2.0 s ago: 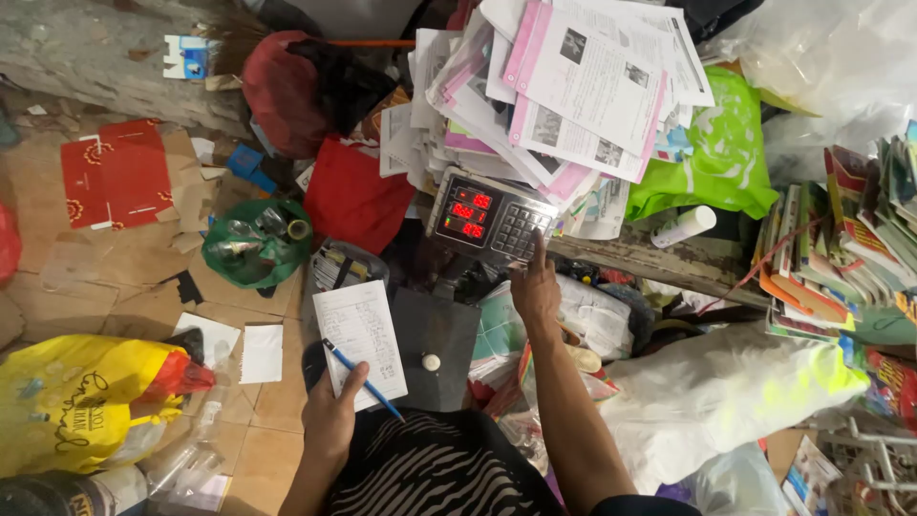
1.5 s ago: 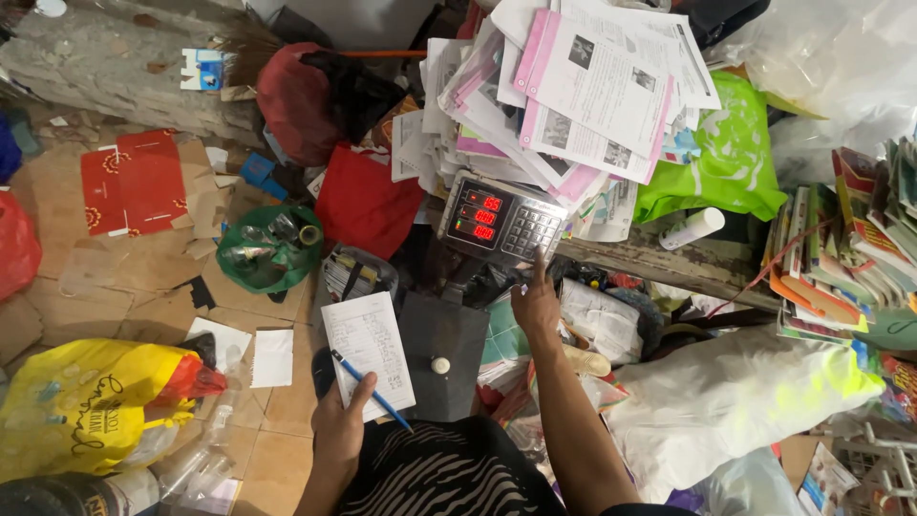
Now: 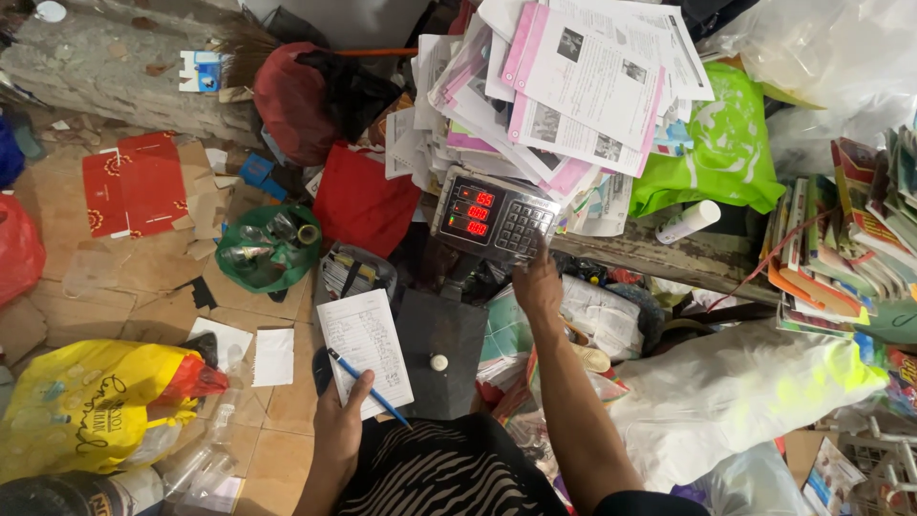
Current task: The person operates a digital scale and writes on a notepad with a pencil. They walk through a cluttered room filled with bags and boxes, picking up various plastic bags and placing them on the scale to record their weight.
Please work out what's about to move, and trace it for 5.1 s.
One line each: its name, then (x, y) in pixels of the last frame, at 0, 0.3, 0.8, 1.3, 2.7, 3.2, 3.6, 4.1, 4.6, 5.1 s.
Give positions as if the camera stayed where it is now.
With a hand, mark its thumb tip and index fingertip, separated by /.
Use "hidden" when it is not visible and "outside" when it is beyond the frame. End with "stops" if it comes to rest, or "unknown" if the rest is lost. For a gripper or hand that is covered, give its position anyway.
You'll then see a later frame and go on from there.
white notepad: (364, 353) (365, 351) (368, 350) (371, 348) (328, 473) (341, 439) (379, 382) (352, 366) (360, 362) (368, 356)
blue pencil: (368, 387) (369, 385) (373, 384) (375, 383) (330, 507) (343, 473) (378, 418) (355, 403) (360, 396) (371, 393)
small white bottle: (438, 363) (438, 363) (438, 363) (438, 363) (437, 364) (457, 368) (599, 325) (662, 233) stops
left hand: (366, 374)/(372, 369) (367, 371)/(369, 370) (370, 370)/(373, 368) (373, 368)/(374, 368) (328, 489)/(324, 492) (341, 455)/(342, 461) (380, 399)/(377, 390) (354, 388)/(358, 387) (362, 384)/(364, 382) (371, 378)/(376, 374)
right hand: (519, 267)/(540, 229) (527, 255)/(549, 216) (517, 278)/(542, 234) (521, 278)/(537, 238) (428, 381)/(437, 352) (452, 369)/(455, 355) (584, 321)/(615, 319) (661, 224)/(694, 222) (658, 233)/(690, 230) (668, 227)/(715, 219)

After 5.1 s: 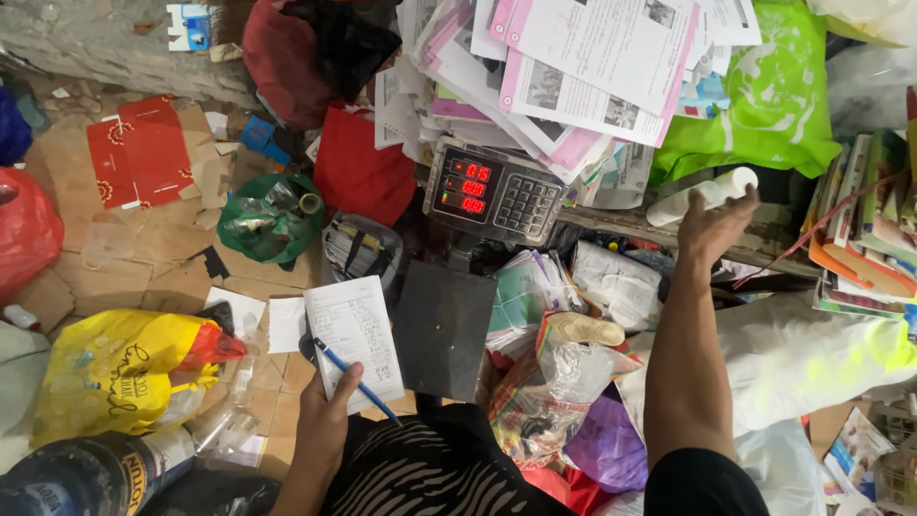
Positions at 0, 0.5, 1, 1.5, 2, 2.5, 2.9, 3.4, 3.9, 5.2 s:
white notepad: (354, 344) (372, 332) (365, 323) (363, 312) (360, 306) (392, 293) (431, 283) (412, 280) (330, 300) (384, 356)
blue pencil: (357, 381) (375, 371) (367, 361) (365, 350) (367, 344) (392, 324) (435, 318) (545, 355) (357, 430) outside
left hand: (355, 368)/(363, 361) (373, 357)/(378, 347) (365, 348)/(372, 337) (364, 337)/(370, 326) (362, 331)/(371, 321) (395, 319)/(402, 312) (426, 307)/(434, 304) (391, 322)/(412, 305) (297, 348)/(329, 333) (335, 402)/(376, 368)
right hand: (691, 195)/(747, 186) (527, 271)/(543, 226) (525, 265)/(541, 218) (529, 256)/(544, 214) (443, 320)/(441, 319) (427, 371)/(437, 367) (459, 366)/(462, 373) (491, 324)/(495, 313) (295, 386)/(302, 380) (339, 455)/(344, 453)

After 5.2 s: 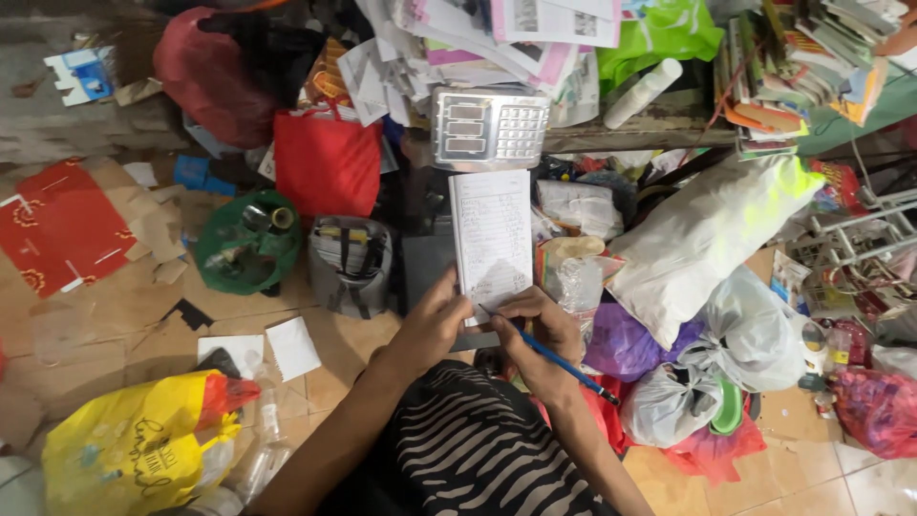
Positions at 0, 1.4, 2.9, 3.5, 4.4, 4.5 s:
white notepad: (493, 245) (598, 197) (587, 199) (576, 198) (556, 217) (550, 209)
blue pencil: (559, 360) (674, 313) (667, 318) (664, 316) (650, 309) (630, 307)
left hand: (468, 294)/(485, 262) (573, 258)/(584, 213) (566, 273)/(574, 237) (580, 272)/(560, 217) (569, 256)/(560, 234) (563, 254)/(547, 228)
right hand: (497, 322)/(504, 314) (607, 276)/(619, 275) (596, 280)/(611, 276) (611, 281)/(626, 275) (613, 261)/(618, 246) (601, 269)/(608, 256)

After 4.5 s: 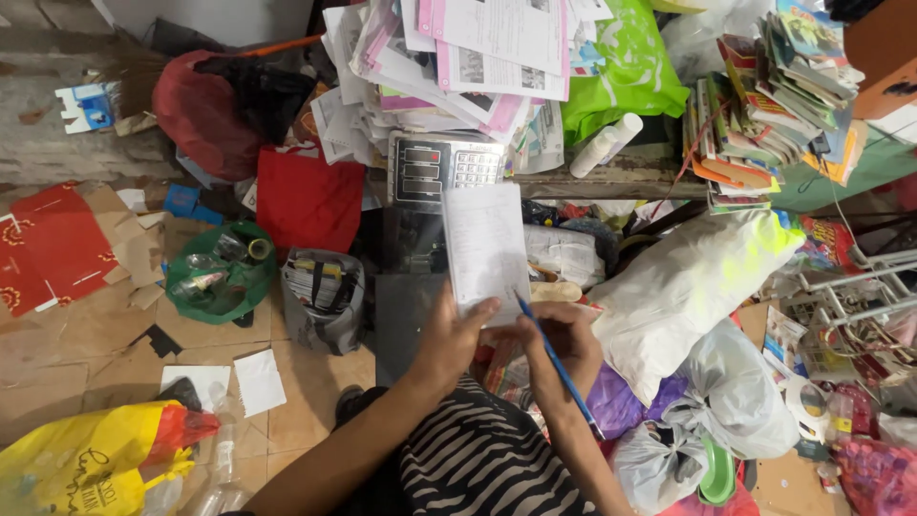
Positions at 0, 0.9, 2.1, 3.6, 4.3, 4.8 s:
left hand: (496, 302)/(484, 275) (484, 302)/(470, 263) (490, 309)/(477, 274) (486, 302)/(472, 268) (483, 303)/(468, 267) (484, 304)/(465, 263)
right hand: (529, 320)/(537, 307) (523, 327)/(533, 329) (519, 331)/(529, 332) (516, 324)/(526, 327) stops

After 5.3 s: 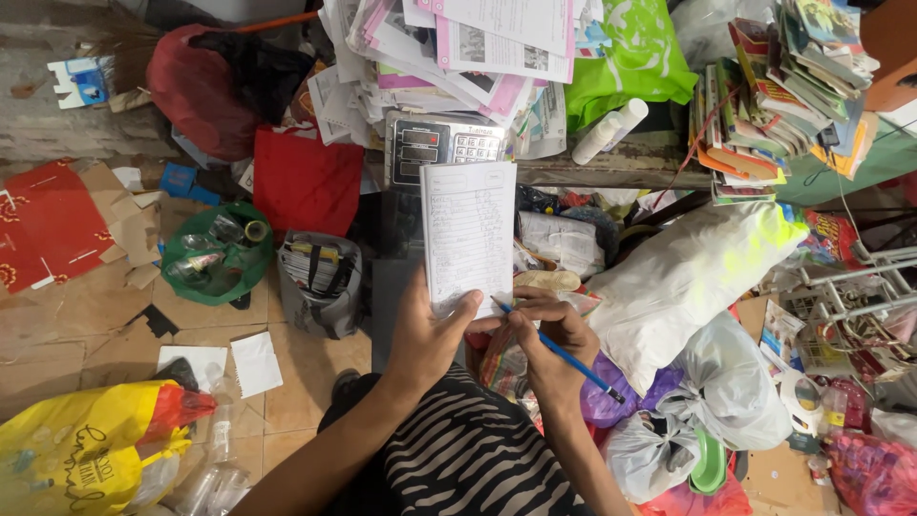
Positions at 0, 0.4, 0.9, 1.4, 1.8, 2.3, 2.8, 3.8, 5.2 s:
white notepad: (468, 239) (468, 240) (465, 244) (490, 312) (496, 321) (474, 351) (448, 357) (500, 326) outside
blue pencil: (560, 351) (563, 351) (596, 346) (545, 379) (514, 399) hidden hidden hidden outside
clear printed plastic bag of scrap with a shoe sole: (521, 344) (521, 344) (521, 344) (521, 344) (521, 344) (531, 339) (525, 347) (540, 360) (527, 329)
left hand: (477, 294)/(462, 255) (477, 293)/(461, 253) (479, 297)/(461, 254) (497, 351)/(486, 322) (515, 355)/(496, 335) (494, 376)/(471, 363) (468, 379)/(441, 366) (518, 358)/(494, 335) outside
right hand: (514, 315)/(522, 317) (520, 313)/(526, 314) (560, 301)/(566, 300) (509, 375)/(494, 361) (498, 444)/(494, 430) (540, 361)/(551, 340) (534, 353)/(538, 342) (549, 390)/(558, 378) outside

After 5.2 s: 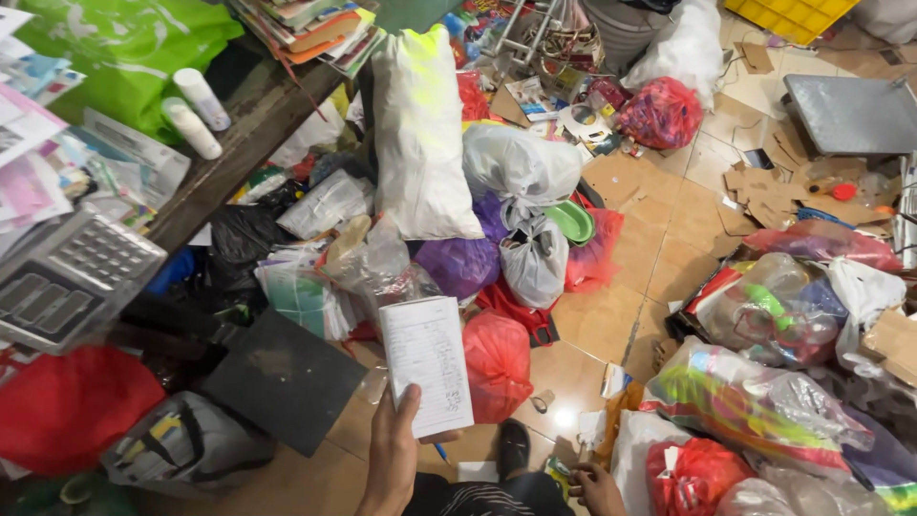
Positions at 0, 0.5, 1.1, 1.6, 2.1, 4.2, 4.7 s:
white notepad: (426, 365) (654, 323) (780, 236) (789, 124) (784, 88) hidden hidden
blue pencil: (440, 449) (658, 393) (769, 276) (796, 174) (818, 104) hidden hidden
left hand: (413, 386)/(425, 369) (647, 330)/(646, 330) (772, 226)/(767, 237) (788, 122)/(780, 137) (776, 87)/(759, 97) outside outside

